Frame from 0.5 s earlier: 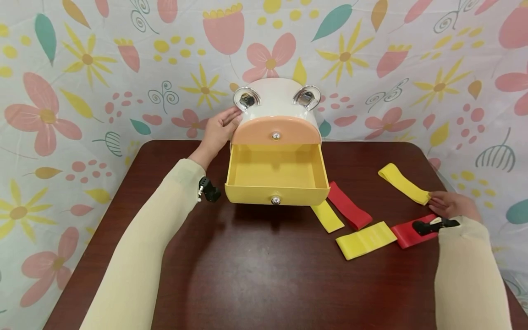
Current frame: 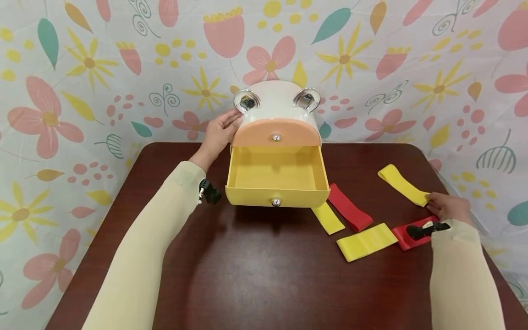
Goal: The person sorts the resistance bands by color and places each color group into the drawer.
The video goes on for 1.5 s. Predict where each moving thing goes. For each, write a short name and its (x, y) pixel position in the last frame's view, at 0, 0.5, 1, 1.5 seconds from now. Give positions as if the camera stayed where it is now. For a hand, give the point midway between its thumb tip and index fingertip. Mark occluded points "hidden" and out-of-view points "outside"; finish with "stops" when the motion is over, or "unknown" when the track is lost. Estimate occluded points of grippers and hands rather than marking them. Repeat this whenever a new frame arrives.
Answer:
yellow resistance band: hidden hidden (397, 170) (406, 163)

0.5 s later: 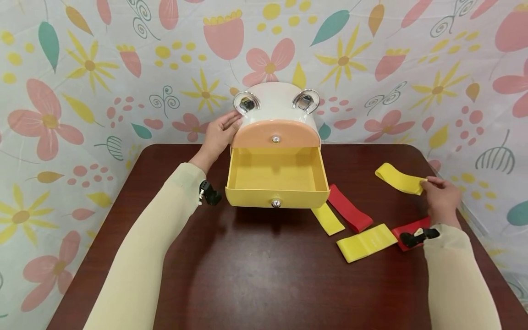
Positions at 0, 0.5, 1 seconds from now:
yellow resistance band: hidden (396, 171) (405, 164)

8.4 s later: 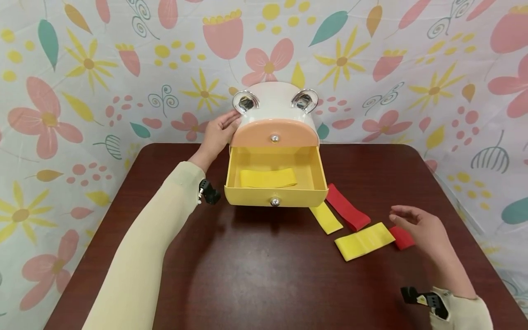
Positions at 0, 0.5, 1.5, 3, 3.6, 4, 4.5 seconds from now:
yellow resistance band: (364, 241) (364, 241) (365, 236) (371, 217) (373, 207) (380, 190) (365, 172)
right hand: (398, 212) (394, 222) (390, 218) (396, 203) (400, 194) (407, 179) (398, 160)

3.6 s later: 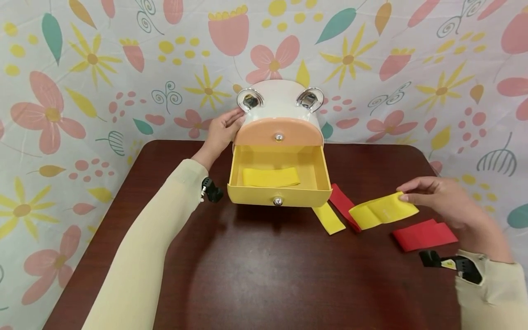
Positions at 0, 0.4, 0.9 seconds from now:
yellow resistance band: (384, 211) (390, 194) (377, 176)
right hand: (406, 195) (412, 181) (405, 161)

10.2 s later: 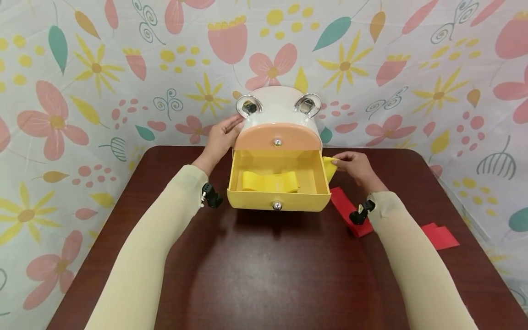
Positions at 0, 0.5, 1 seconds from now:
yellow resistance band: (329, 170) (330, 161) (340, 145)
right hand: (341, 160) (344, 149) (360, 129)

